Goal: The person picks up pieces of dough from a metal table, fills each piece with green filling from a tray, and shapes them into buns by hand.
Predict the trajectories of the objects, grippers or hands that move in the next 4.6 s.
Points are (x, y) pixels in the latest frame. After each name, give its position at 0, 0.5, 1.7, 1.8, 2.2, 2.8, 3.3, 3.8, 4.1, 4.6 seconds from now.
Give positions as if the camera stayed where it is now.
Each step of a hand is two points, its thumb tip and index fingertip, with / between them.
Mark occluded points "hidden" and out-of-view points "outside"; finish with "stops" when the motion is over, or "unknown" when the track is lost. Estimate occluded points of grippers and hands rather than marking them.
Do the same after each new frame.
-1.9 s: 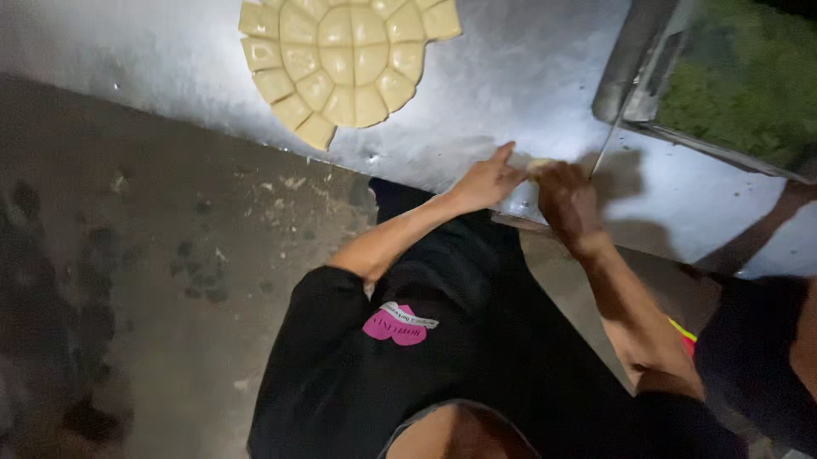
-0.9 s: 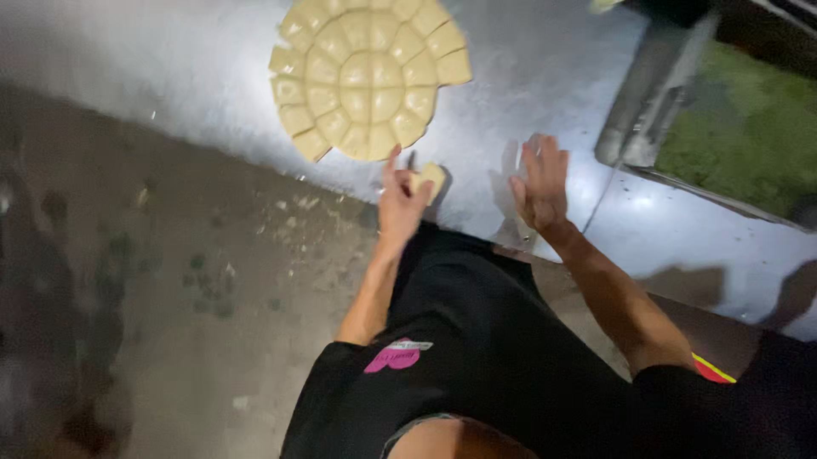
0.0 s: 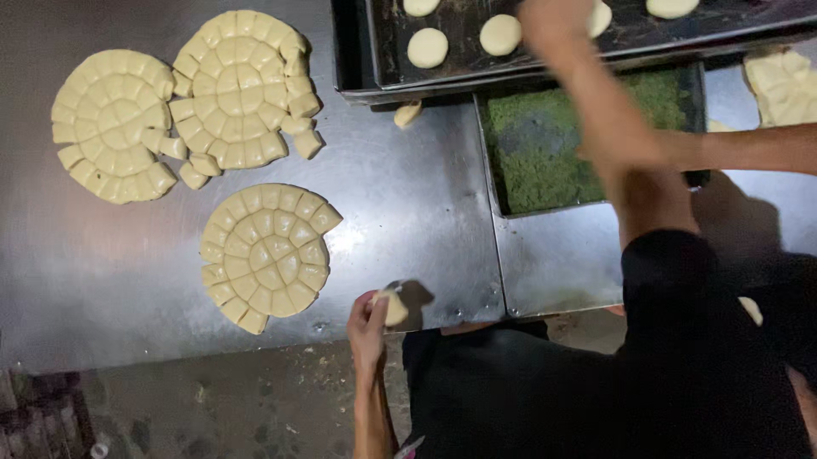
pale dough piece: (392, 307) hidden (363, 271) (369, 269) (488, 198) (547, 154) (562, 187) (556, 192) (528, 189) (458, 201)
left hand: (381, 300)/(373, 289) (432, 244)/(436, 250) (356, 270)/(361, 261) (363, 266)/(368, 258) (477, 197)/(485, 194) (539, 157)/(546, 150) (562, 190)/(564, 170) (539, 172)/(554, 179) (507, 158)/(526, 180) (438, 172)/(467, 179)

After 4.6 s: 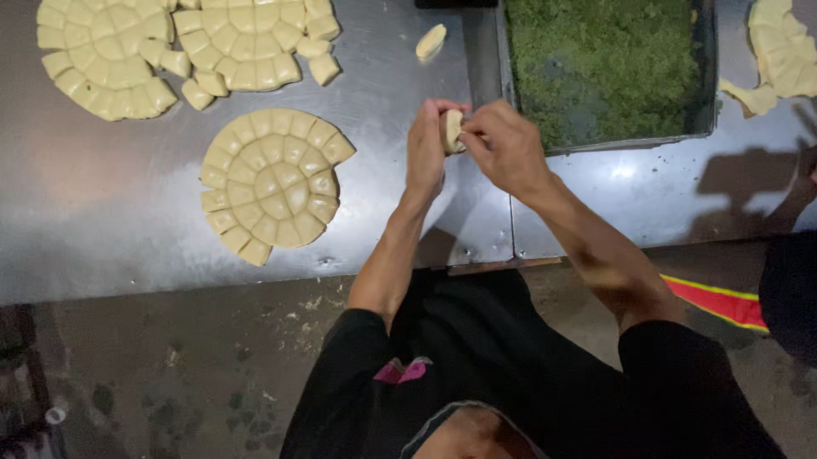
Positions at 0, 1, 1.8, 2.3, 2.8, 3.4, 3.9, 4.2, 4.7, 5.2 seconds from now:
pale dough piece: (452, 130) (439, 218) outside stops
pale dough piece: (255, 252) (252, 234) (341, 275) (338, 257) (368, 184) (431, 153) (351, 227) (376, 184) (528, 112) (557, 101)
black baking tray: (431, 25) (431, 25) (431, 25) outside outside stops
left hand: (430, 107)/(458, 116) (252, 236)/(244, 248) (340, 280)/(334, 275) (339, 258)/(340, 251) (361, 174)/(367, 178) (404, 170)/(407, 155) (348, 224)/(344, 220) (371, 185)/(375, 180) (513, 107)/(525, 107) (556, 104)/(558, 91)
right hand: (466, 139)/(467, 128) (432, 198)/(423, 174) (456, 42)/(459, 22) (427, 4)/outside (389, 142)/(394, 120) (428, 180)/(438, 183) (590, 85)/(597, 69) (552, 106)/(556, 108) (542, 127)/(551, 99) (575, 97)/(575, 86)

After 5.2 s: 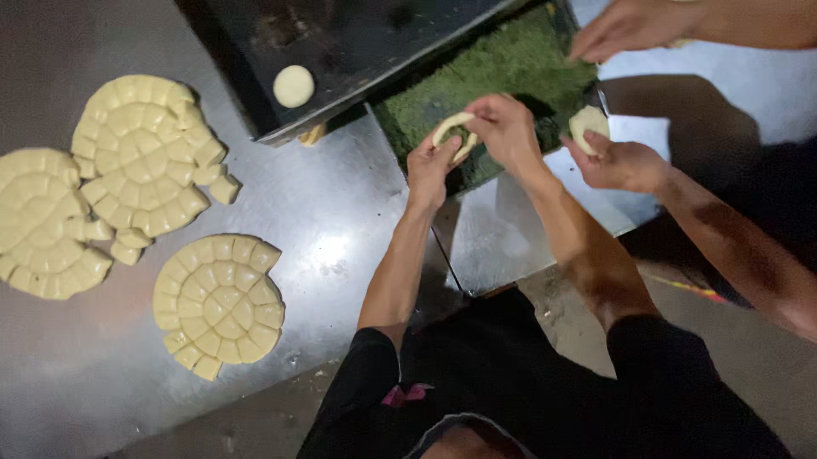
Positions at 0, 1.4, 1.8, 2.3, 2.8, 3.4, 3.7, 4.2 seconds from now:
pale dough piece: (454, 134) (349, 239) (379, 266) (385, 276) (386, 26) (381, 28) stops
pale dough piece: (207, 367) (207, 367) (195, 352) (187, 383) (317, 315) (335, 226) (364, 200) (317, 284)
left hand: (455, 137)/(455, 121) (310, 233)/(341, 229) (190, 353)/(180, 360) (190, 381)/(173, 380) (311, 306)/(311, 299) (327, 212)/(339, 216) (355, 219)/(357, 202) (317, 279)/(315, 269)
right hand: (467, 128)/(463, 117) (329, 281)/(317, 274) (381, 263)/(371, 252) (384, 272)/(376, 256) (380, 42)/(379, 25) (328, 230)/(336, 220) (374, 232)/(376, 224) (503, 87)/(509, 93)

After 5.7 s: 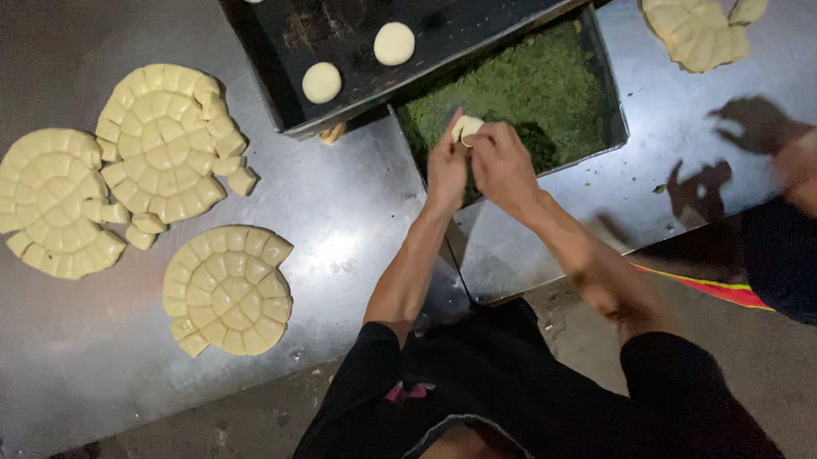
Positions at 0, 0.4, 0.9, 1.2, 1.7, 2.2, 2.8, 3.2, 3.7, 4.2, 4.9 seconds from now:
pale dough piece: (467, 129) (406, 188) (336, 215) (331, 224) (376, 247) (403, 248) outside hidden hidden hidden hidden
pale dough piece: (193, 344) (193, 344) (193, 344) (193, 344) (181, 320) (163, 352) (326, 289) (331, 241) (352, 227) (326, 263) (476, 128)
left hand: (468, 140)/(461, 111) (386, 177)/(410, 174) (302, 211)/(338, 199) (298, 215)/(338, 212) (183, 319)/(170, 324) (178, 351)/(163, 351) (333, 288)/(332, 281) (360, 208)/(369, 202) (369, 216)/(370, 203) (329, 265)/(328, 255) (455, 132)/(469, 126)
right hand: (475, 150)/(472, 137) (412, 184)/(416, 166) (328, 230)/(323, 218) (329, 262)/(314, 254) (376, 240)/(366, 231) (397, 245)/(385, 219) outside (362, 222)/(367, 204) (385, 253)/(380, 237) (519, 79)/(524, 77) (486, 156)/(485, 120)

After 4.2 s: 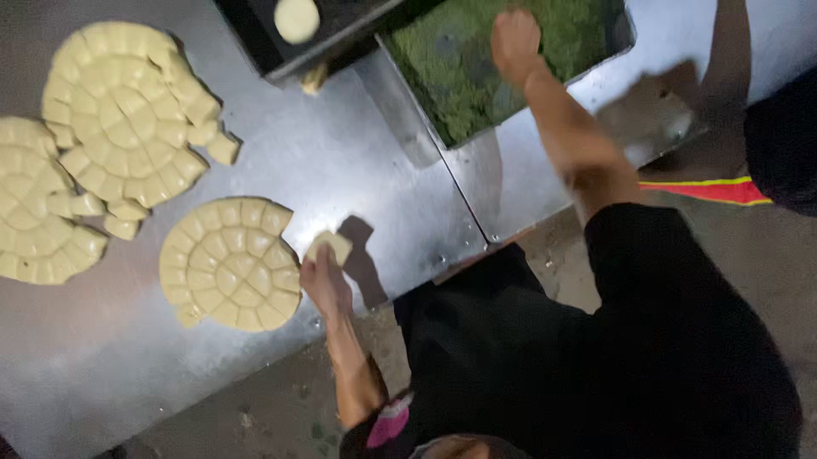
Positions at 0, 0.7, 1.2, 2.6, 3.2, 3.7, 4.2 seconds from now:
pale dough piece: (329, 249) (492, 94) (461, 118) (364, 258) (361, 213) (359, 180) hidden
pale dough piece: (189, 314) (189, 314) (189, 314) (189, 314) (189, 314) (189, 310) (267, 324)
left hand: (325, 252)/(323, 242) (448, 105)/(461, 99) (460, 111)/(458, 92) (374, 226)/(381, 216) (207, 395)/(205, 382) (194, 303)/(185, 318) (273, 324)/(268, 316)
right hand: (502, 49)/(506, 48) (484, 128)/(483, 90) (473, 109)/(474, 103) (404, 238)/(393, 231) (336, 257)/(316, 228) (400, 168)/(391, 143) (266, 54)/(264, 49)

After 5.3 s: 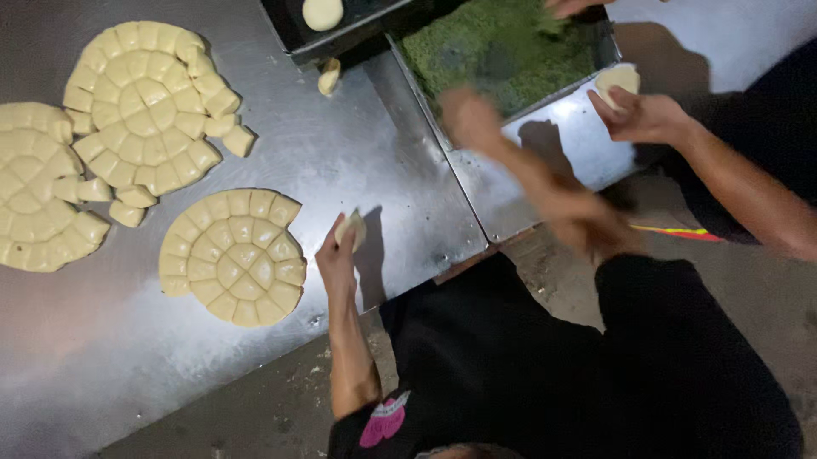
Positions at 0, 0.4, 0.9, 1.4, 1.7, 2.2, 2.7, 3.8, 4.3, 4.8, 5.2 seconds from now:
pale dough piece: (351, 231) (335, 268) (361, 214) (471, 96) (480, 80) (517, 50) (469, 80) (386, 155) (334, 218) (427, 213) outside
pale dough piece: (174, 284) (174, 284) (174, 284) (174, 284) (174, 284) (174, 284) (174, 284) (174, 284) (167, 262) (161, 241) (141, 396)
left hand: (349, 231)/(346, 221) (332, 277)/(328, 269) (360, 217)/(356, 206) (444, 97)/(459, 103) (453, 87)/(460, 84) (487, 91)/(476, 57) (452, 66)/(456, 85) (382, 141)/(398, 136) (114, 316)/(98, 323) (185, 233)/(171, 242) (125, 397)/(125, 416)
right hand: (448, 119)/(446, 111) (476, 47)/(486, 51) (449, 92)/(445, 88) (471, 108)/(472, 92) (496, 98)/(482, 68) (507, 78)/(502, 67) (518, 74)/(529, 34) (408, 174)/(398, 167) (323, 208)/(308, 195) (420, 206)/(425, 186) (405, 2)/outside

